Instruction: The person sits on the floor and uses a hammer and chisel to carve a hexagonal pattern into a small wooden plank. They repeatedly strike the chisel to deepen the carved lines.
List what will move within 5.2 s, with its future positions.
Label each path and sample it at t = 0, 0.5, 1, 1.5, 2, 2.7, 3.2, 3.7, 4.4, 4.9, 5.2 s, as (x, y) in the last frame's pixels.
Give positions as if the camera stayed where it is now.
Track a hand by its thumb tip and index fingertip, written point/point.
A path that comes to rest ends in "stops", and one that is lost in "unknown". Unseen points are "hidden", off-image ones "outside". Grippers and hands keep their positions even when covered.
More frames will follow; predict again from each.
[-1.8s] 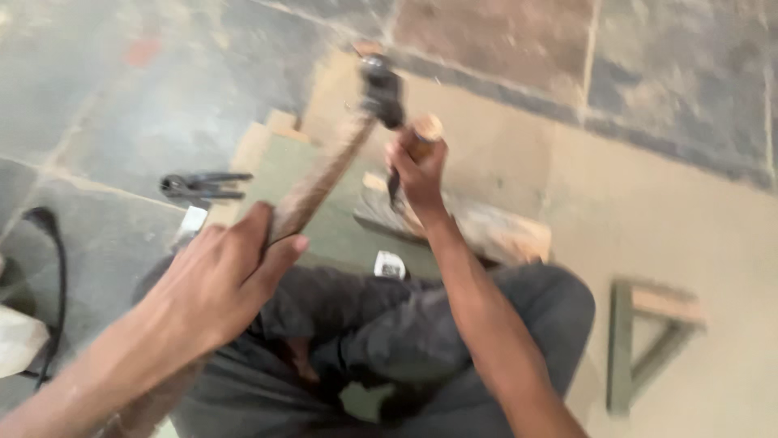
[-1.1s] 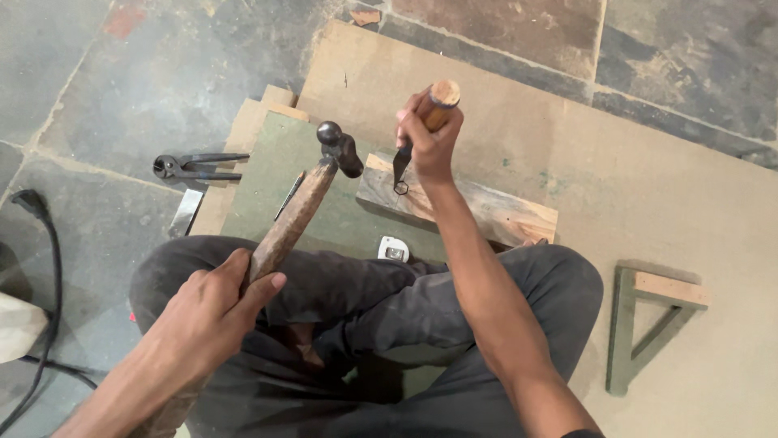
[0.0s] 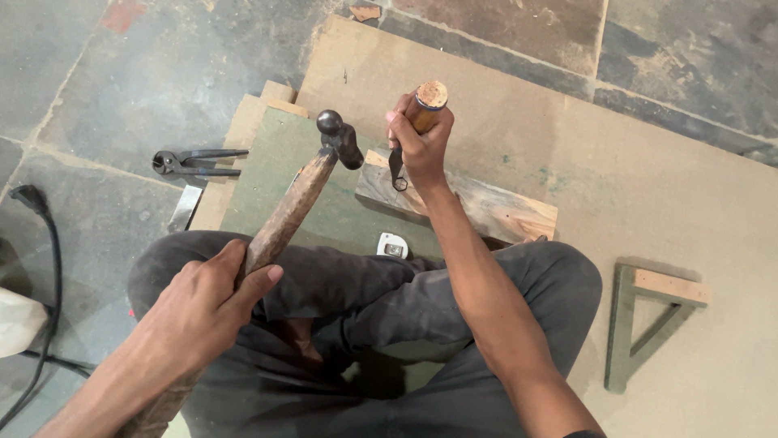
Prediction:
ball-peen hammer with wooden handle: (275, 234) (65, 148) (310, 229) (253, 253) (256, 252) (258, 252) (260, 251) (261, 247) (264, 248) (250, 215) (123, 181)
chisel with orange wooden handle: (412, 130) (415, 131) (418, 132) (424, 128) (407, 121) (420, 132) (414, 127) (442, 127) (433, 130) (404, 122) (391, 110)
left hand: (279, 269)/(242, 287) (302, 200)/(260, 210) (310, 266)/(270, 282) (266, 263)/(242, 296) (271, 261)/(244, 293) (272, 263)/(247, 295) (273, 263)/(248, 296) (273, 263)/(250, 294) (277, 261)/(254, 291) (261, 229)/(235, 259) (270, 195)/(230, 209)
right hand: (391, 114)/(400, 118) (396, 117)/(402, 123) (410, 102)/(417, 105) (407, 99)/(419, 100) (387, 113)/(405, 93) (400, 111)/(416, 112) (392, 107)/(406, 93) (432, 95)/(446, 100) (419, 101)/(436, 104) (385, 96)/(397, 103) (370, 88)/(383, 94)

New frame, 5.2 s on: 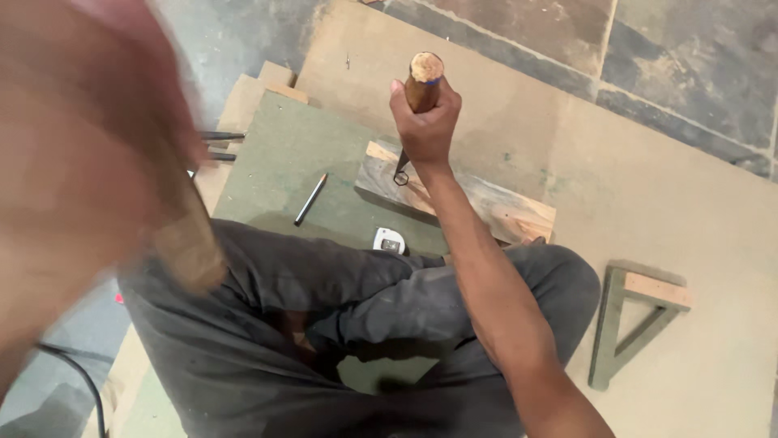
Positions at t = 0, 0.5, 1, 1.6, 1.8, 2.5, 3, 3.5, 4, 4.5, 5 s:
ball-peen hammer with wooden handle: (152, 158) (277, 209) (264, 203) (262, 203) (262, 202) (262, 201) (267, 195) (209, 74) (303, 149) (245, 167) (251, 171)
chisel with orange wooden handle: (415, 114) (434, 143) (436, 136) (442, 137) (444, 137) (446, 139) (445, 138) (443, 138) (427, 136) (455, 118) (436, 134)
left hand: (298, 189)/(254, 199) (291, 227)/(245, 253) (276, 222)/(235, 254) (275, 220)/(234, 247) (274, 220)/(235, 244) (280, 215)/(239, 243) (279, 212)/(238, 238) (340, 127)/(298, 143) (311, 190)/(269, 206) (254, 203)/(215, 228) (257, 204)/(222, 227)
right hand: (397, 90)/(409, 97) (415, 104)/(428, 115) (421, 104)/(431, 115) (432, 105)/(443, 116) (436, 106)/(448, 117) (439, 107)/(450, 115) (436, 107)/(446, 117) (428, 107)/(436, 116) (407, 115)/(420, 123) (439, 104)/(458, 99) (420, 106)/(430, 119)

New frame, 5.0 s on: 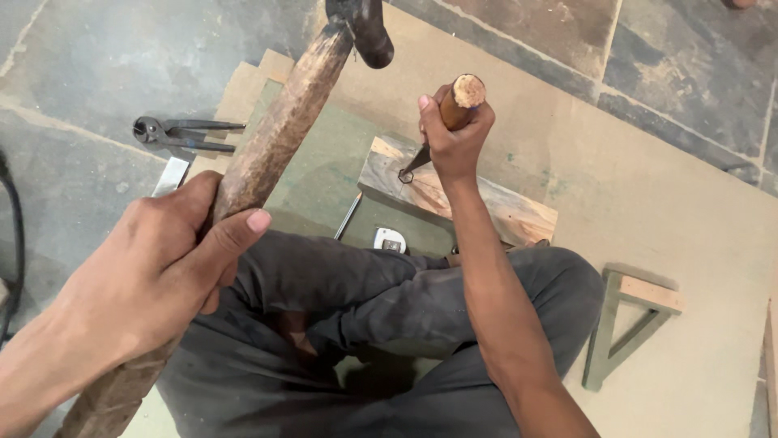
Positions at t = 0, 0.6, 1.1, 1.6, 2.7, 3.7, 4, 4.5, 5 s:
ball-peen hammer with wooden handle: (246, 183) (250, 185) (270, 166) (317, 159) (268, 227) (270, 225) (269, 226) (265, 175) (316, 200)
chisel with orange wooden handle: (440, 129) (441, 131) (438, 129) (420, 121) (434, 126) (451, 136) (451, 135) (438, 133) (436, 147)
left hand: (255, 220)/(217, 246) (258, 222)/(220, 249) (272, 204)/(229, 227) (308, 190)/(267, 193) (285, 241)/(257, 269) (284, 241)/(253, 272) (281, 243)/(253, 272) (264, 200)/(238, 234) (304, 232)/(260, 235)
right hand: (424, 98)/(434, 112) (425, 99)/(434, 114) (421, 99)/(430, 113) (399, 97)/(412, 92) (421, 112)/(436, 98) (432, 100)/(448, 108) (432, 99)/(445, 111) (418, 95)/(427, 108) (415, 99)/(430, 105)

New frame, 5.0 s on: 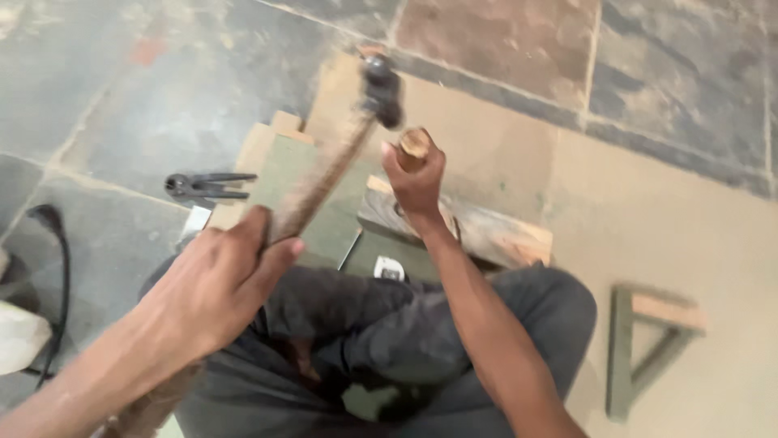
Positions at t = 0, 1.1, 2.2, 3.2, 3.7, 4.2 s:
ball-peen hammer with wooden handle: (294, 213) (262, 213) (209, 96) (266, 239) (253, 228) (258, 225)
chisel with orange wooden handle: (407, 170) (409, 164) (412, 162) (391, 176) (403, 164) (409, 163)
left hand: (284, 239)/(249, 244) (284, 236)/(250, 258) (239, 177)/(237, 195) (271, 266)/(236, 285) (262, 255)/(228, 281) (266, 251)/(231, 274)
right hand: (384, 132)/(398, 136) (389, 143)/(403, 152) (395, 137)/(404, 145) (381, 145)/(397, 144) (377, 144)/(390, 149) (392, 139)/(400, 149)

